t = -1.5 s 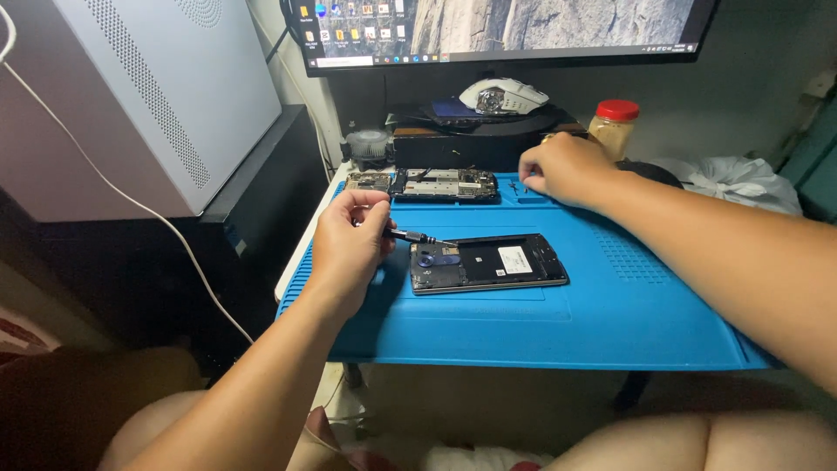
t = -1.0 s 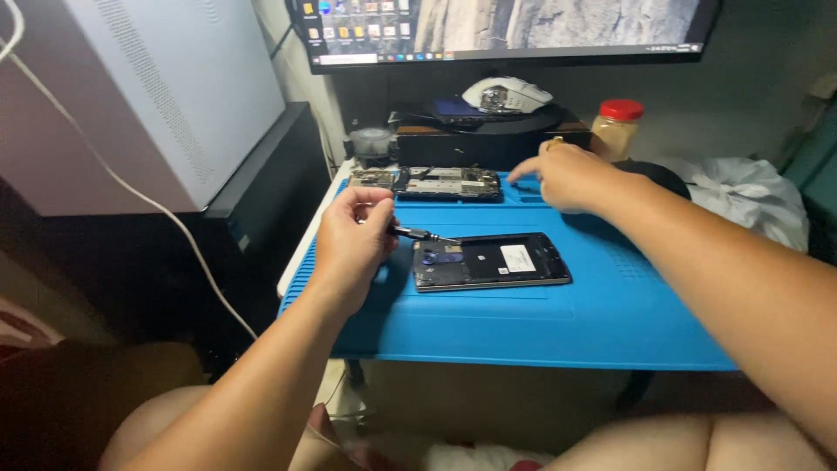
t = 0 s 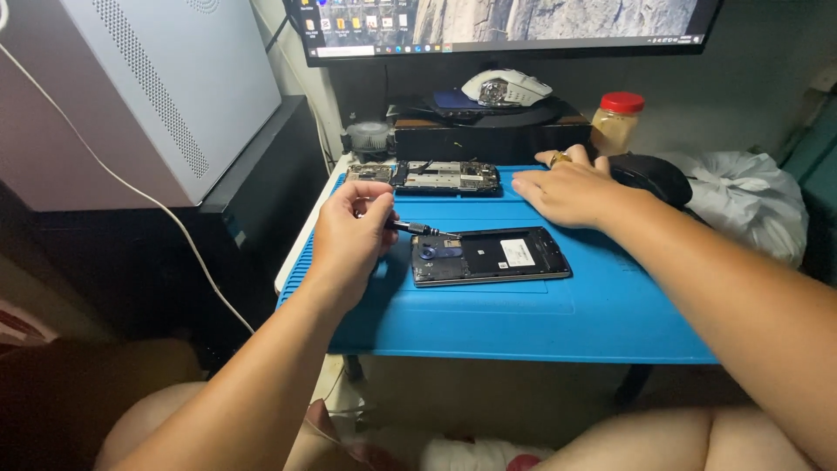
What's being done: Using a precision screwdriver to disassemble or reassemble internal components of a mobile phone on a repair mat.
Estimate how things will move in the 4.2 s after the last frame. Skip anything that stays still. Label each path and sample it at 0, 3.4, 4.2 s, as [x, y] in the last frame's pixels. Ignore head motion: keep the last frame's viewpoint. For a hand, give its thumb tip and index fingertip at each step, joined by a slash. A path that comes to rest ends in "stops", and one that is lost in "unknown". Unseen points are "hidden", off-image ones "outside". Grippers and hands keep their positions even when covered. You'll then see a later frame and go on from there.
black precision screwdriver: [404, 225] [396, 207] [391, 208]
left hand: [390, 197]/[392, 188] [377, 186]/[372, 176] [375, 188]/[363, 180]
right hand: [519, 180]/[520, 182] outside/[587, 30] [494, 219]/[494, 225]

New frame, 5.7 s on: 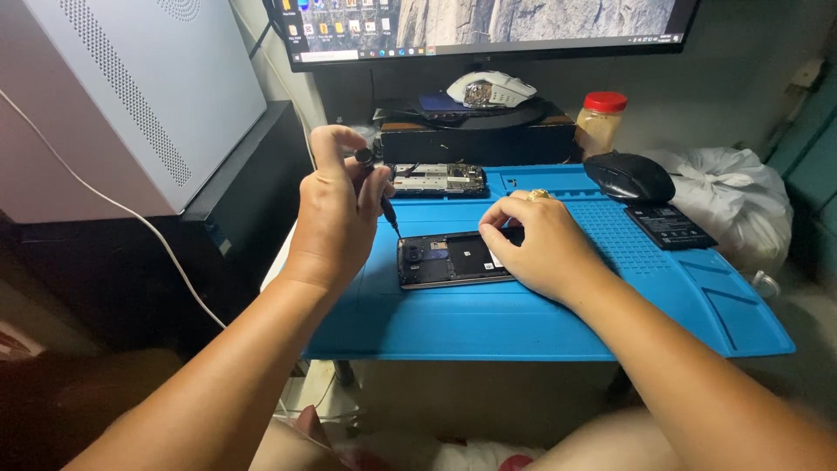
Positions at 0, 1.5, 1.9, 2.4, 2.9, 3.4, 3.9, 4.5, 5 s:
black precision screwdriver: [381, 196] [447, 216] [472, 218] [364, 194] [364, 195] [401, 192] stops
left hand: [379, 170]/[361, 143] [436, 231]/[433, 226] [458, 215]/[455, 210] [367, 192]/[329, 145] [368, 193]/[333, 147] [403, 187]/[407, 134] [396, 176]/[384, 134] [401, 181]/[393, 135] [400, 179]/[395, 135]
right hand: [484, 228]/[483, 231] [486, 228]/[483, 231] [485, 228]/[484, 231] [454, 280]/[463, 235] [453, 278]/[462, 236] [452, 278]/[463, 235] [452, 275]/[464, 235] [453, 257]/[464, 236] [459, 247]/[464, 237]

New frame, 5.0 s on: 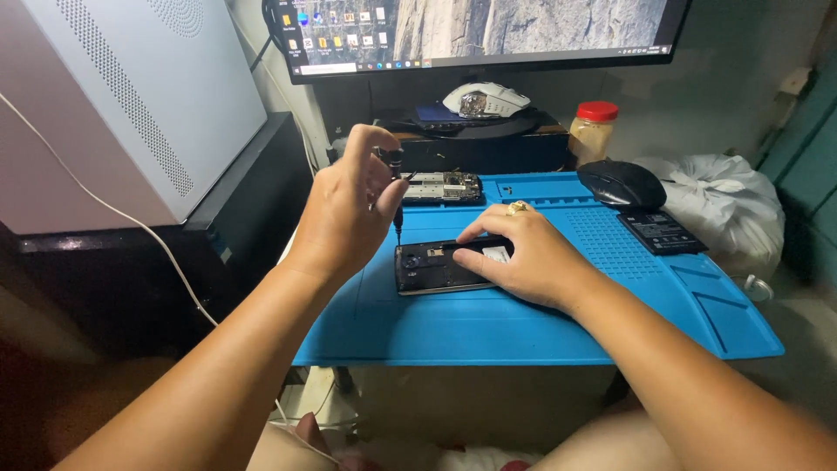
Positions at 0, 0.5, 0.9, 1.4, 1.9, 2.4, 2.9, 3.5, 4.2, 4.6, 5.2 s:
black precision screwdriver: [396, 200] [397, 197] [392, 198] [394, 199] [374, 192] [394, 167] [359, 183] [359, 222] [372, 228] [378, 230] [389, 228]
left hand: [396, 187]/[391, 145] [396, 188]/[393, 142] [396, 189]/[386, 144] [394, 191]/[386, 144] [382, 192]/[351, 142] [411, 171]/[393, 161] [369, 178]/[349, 165] [375, 221]/[325, 170] [382, 230]/[348, 174] [384, 238]/[362, 179] [384, 218]/[383, 180]

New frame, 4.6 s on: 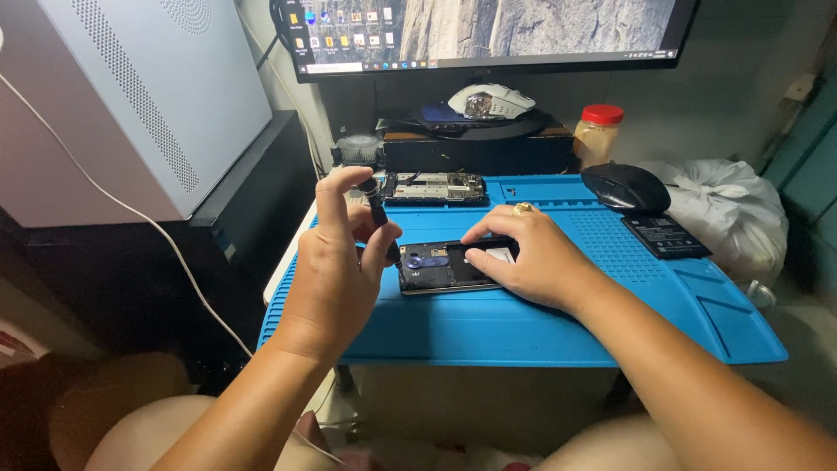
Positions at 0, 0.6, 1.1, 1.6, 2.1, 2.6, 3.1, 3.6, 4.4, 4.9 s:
black precision screwdriver: [383, 229] [395, 226] [397, 227] [400, 227] [399, 225] [397, 226] [396, 225] [398, 224] [393, 219] [383, 177]
left hand: [389, 237]/[369, 177] [390, 216]/[390, 179] [412, 219]/[393, 179] [403, 216]/[398, 175] [401, 214]/[395, 173] [399, 215]/[388, 176] [396, 212]/[387, 177] [394, 216]/[389, 175] [399, 236]/[383, 175] [396, 175]/[374, 160]

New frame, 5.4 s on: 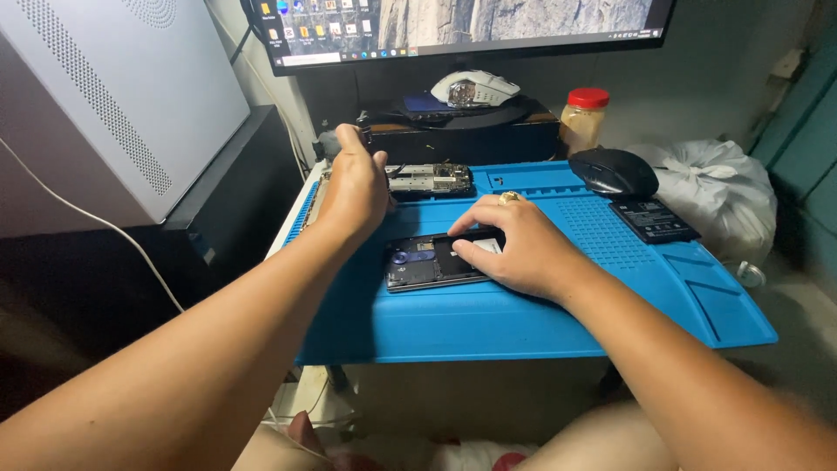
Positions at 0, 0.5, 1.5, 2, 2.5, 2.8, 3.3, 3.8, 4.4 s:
black precision screwdriver: [378, 164] [345, 168] [377, 204] [395, 203] [406, 201] [405, 201] [403, 199] [397, 199] [397, 201]
left hand: [387, 157]/[371, 147] [344, 155]/[325, 148] [379, 203]/[350, 153] [391, 202]/[384, 147] [406, 184]/[400, 139] [407, 184]/[400, 141] [399, 181]/[395, 141] [392, 185]/[382, 144] [394, 180]/[382, 142]

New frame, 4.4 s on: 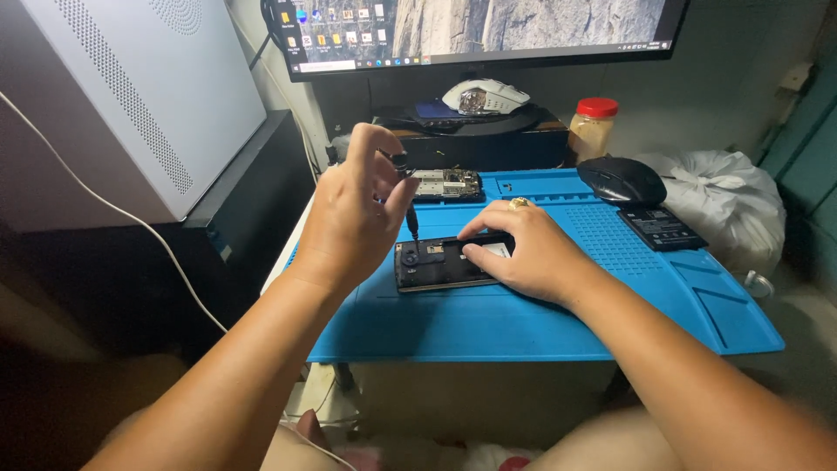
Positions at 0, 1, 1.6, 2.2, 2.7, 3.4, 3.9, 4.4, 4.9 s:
black precision screwdriver: [409, 204] [410, 203] [393, 205] [362, 184] [380, 169] [376, 186] [304, 204] stops
left hand: [407, 183]/[397, 146] [410, 189]/[399, 148] [403, 209]/[371, 151] [363, 175]/[346, 170] [394, 169]/[372, 162] [389, 184]/[364, 163] [309, 198]/[275, 182] [311, 200]/[293, 200] [310, 197]/[290, 196]
right hand: [469, 250]/[463, 239] [468, 248]/[463, 239] [486, 220]/[469, 220] [500, 196]/[475, 218] [497, 197]/[475, 219] [485, 226]/[469, 225] stops

